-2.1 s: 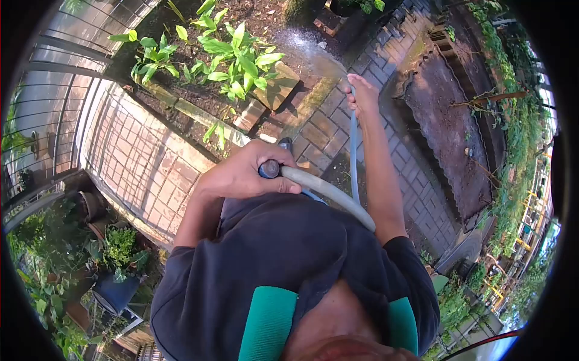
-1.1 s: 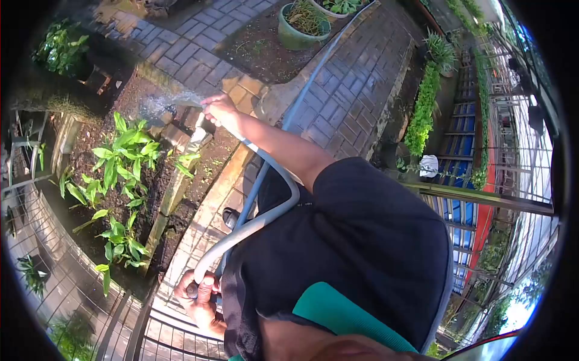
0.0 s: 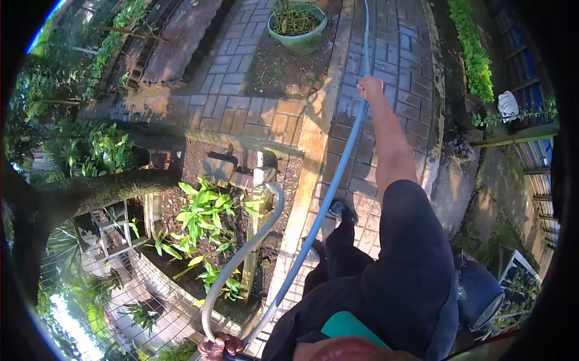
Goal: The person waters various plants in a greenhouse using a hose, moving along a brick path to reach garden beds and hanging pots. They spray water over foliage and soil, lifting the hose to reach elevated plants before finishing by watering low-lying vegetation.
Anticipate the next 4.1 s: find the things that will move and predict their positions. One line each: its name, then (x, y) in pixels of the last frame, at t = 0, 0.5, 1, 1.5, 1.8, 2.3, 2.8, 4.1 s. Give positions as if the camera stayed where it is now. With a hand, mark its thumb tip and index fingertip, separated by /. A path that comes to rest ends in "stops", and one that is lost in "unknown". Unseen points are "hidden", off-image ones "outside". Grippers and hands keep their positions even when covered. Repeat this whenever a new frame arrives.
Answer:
light blue-grey garden hose: (312, 236) (313, 318) (296, 355) (319, 355) (316, 345) (257, 334) (241, 280) (287, 129)
blue-handled garden knife: (233, 356) (222, 336) (230, 348) outside outside (197, 345) (113, 275) (247, 101)
left hand: (214, 337)/(220, 338) (215, 315)/(215, 316) (209, 340)/(212, 340) (319, 360)/(317, 359) outside (158, 336)/(163, 336) (71, 275)/(75, 278) (267, 98)/(266, 104)
right hand: (362, 79)/(361, 82) (417, 209)/(417, 209) (370, 336)/(370, 335) outside (347, 360)/(348, 360) (342, 338)/(341, 337) (304, 298)/(304, 305) (374, 174)/(375, 175)

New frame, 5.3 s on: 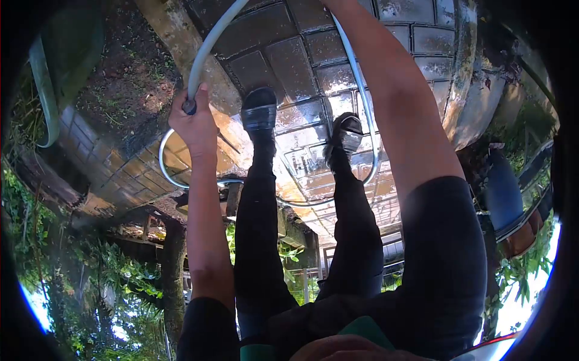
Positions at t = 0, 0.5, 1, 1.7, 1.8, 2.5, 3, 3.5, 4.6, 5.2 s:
light blue-grey garden hose: hidden (446, 95) (411, 149) (341, 72) (320, 55) (433, 127) (359, 70) (360, 74) (376, 46) outside
blue-handled garden knife: hidden (268, 135) (295, 155) (306, 166) (308, 168) (314, 183) (324, 185) (308, 144) (268, 195) (172, 209)

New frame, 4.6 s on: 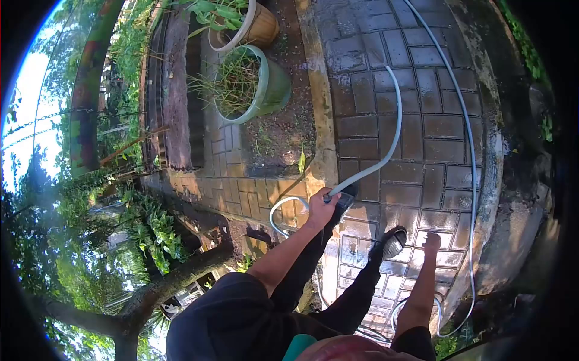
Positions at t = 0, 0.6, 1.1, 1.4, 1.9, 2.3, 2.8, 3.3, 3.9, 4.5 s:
light blue-grey garden hose: (385, 161) (377, 137) (410, 145) (430, 116) (418, 134) (408, 123) (331, 257) (253, 332) outside outside
blue-handled garden knife: (327, 199) (301, 172) (352, 174) (360, 142) (357, 151) (330, 175) (257, 333) outside outside outside
left hand: (339, 195)/(335, 193) (313, 167)/(310, 168) (364, 169)/(360, 170) (374, 138)/(369, 142) (373, 146)/(367, 149) (351, 168)/(346, 174) (265, 331)/(263, 324) outside outside outside
right hand: (427, 236)/(427, 237) (465, 122)/(466, 123) (444, 81)/(448, 80) (507, 116)/(510, 120) (511, 297)/(507, 302) (454, 301)/(448, 303) (411, 142)/(379, 171) (229, 119)/(235, 114) (160, 245)/(164, 240) (218, 327)/(224, 324)

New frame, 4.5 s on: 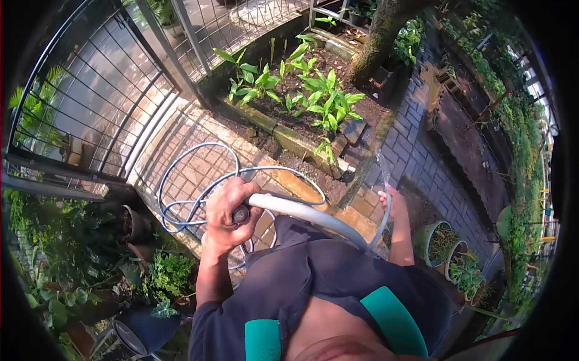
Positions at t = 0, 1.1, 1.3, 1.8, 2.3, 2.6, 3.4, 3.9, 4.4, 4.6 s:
light blue-grey garden hose: (317, 217) (146, 64) (131, 60) (121, 65) (123, 72) (116, 69) (110, 59) (116, 61) (128, 83) (128, 82)
blue-handled garden knife: (241, 216) (126, 55) (123, 55) (121, 65) (129, 71) (131, 67) (125, 63) stops
left hand: (263, 201)/(256, 191) (134, 50)/(134, 49) (129, 51)/(130, 50) (126, 63)/(126, 62) (133, 71)/(134, 68) (132, 68)/(135, 65) (126, 63)/(128, 60) stops
right hand: (392, 184)/(387, 184) outside outside outside outside outside outside outside (201, 3)/(208, 2) outside

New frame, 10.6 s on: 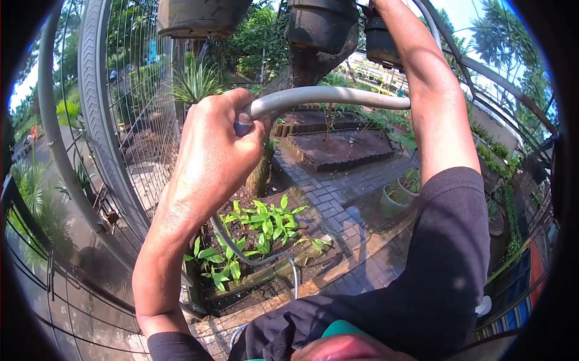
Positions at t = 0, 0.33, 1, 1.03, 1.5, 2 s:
light blue-grey garden hose: hidden (324, 87) (323, 64) (322, 64) (324, 68) (317, 70)
blue-handled garden knife: hidden (233, 115) (245, 68) (244, 67) (241, 71) (225, 80)

